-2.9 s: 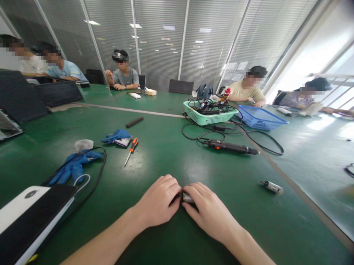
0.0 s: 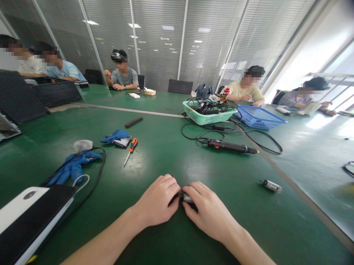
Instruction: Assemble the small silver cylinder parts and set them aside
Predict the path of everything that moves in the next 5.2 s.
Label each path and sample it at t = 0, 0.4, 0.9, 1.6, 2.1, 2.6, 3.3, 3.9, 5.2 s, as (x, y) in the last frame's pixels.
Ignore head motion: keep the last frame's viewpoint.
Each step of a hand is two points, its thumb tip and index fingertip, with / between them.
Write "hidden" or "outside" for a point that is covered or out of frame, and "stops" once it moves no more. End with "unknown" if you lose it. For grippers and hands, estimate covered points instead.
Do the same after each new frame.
small silver cylinder part with shaft: (272, 186) (272, 186) (272, 186) (272, 186) (272, 186) (272, 186) (272, 186) (272, 186) (198, 197)
right hand: (187, 201)/(181, 195) (187, 201)/(181, 195) (187, 202)/(181, 195) (187, 202)/(180, 195) (187, 202)/(181, 195) (187, 202)/(181, 194) (187, 201)/(181, 195) (235, 172)/(230, 168) (195, 203)/(181, 183)

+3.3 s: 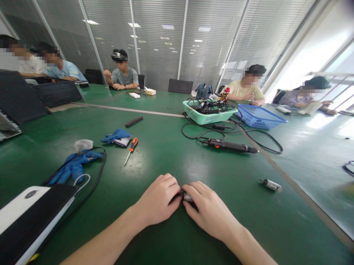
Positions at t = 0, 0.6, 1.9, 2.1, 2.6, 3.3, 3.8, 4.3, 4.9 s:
small silver cylinder part: (188, 197) hidden hidden (185, 183) (185, 182) (186, 180) (186, 179) (186, 176) (186, 176)
small silver cylinder part with shaft: (272, 185) (272, 185) (198, 196) (187, 197) (189, 191) (190, 189) (191, 192) stops
left hand: (180, 196)/(178, 199) (181, 197)/(178, 196) (178, 196)/(176, 197) (178, 196)/(176, 197) (175, 192)/(176, 193) (178, 195)/(181, 193) (179, 197)/(185, 190) (181, 199)/(183, 195) (181, 195)/(180, 197)
right hand: (188, 200)/(181, 194) (236, 171)/(230, 168) (196, 202)/(181, 182) (202, 209)/(181, 185) (190, 194)/(185, 178) (196, 194)/(188, 184) (196, 196)/(189, 190) (196, 196)/(190, 193) (196, 196)/(188, 190)

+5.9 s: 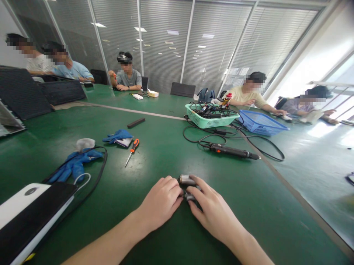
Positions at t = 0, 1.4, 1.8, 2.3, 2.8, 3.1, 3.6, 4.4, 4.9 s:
right hand: (194, 200)/(188, 194) (193, 196)/(185, 191) (193, 199)/(185, 191) (196, 201)/(186, 192) (190, 204)/(185, 200) stops

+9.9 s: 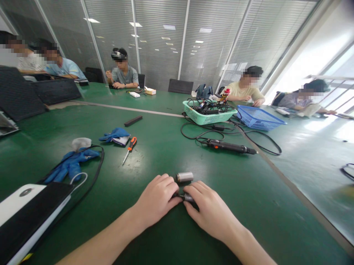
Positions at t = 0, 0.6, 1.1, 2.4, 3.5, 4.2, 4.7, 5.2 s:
small silver cylinder part: (185, 177) (185, 177) (185, 177) (185, 177) (183, 194) stops
small silver cylinder part with shaft: (189, 197) (188, 199) (196, 186) hidden (272, 187) stops
left hand: (181, 200)/(175, 197) (182, 199)/(175, 199) (182, 204)/(185, 197) (177, 202)/(178, 204) (173, 192)/(175, 195) stops
right hand: (188, 201)/(183, 196) (187, 203)/(183, 199) (203, 190)/(193, 187) (233, 171)/(231, 162) (183, 198)/(178, 189) stops

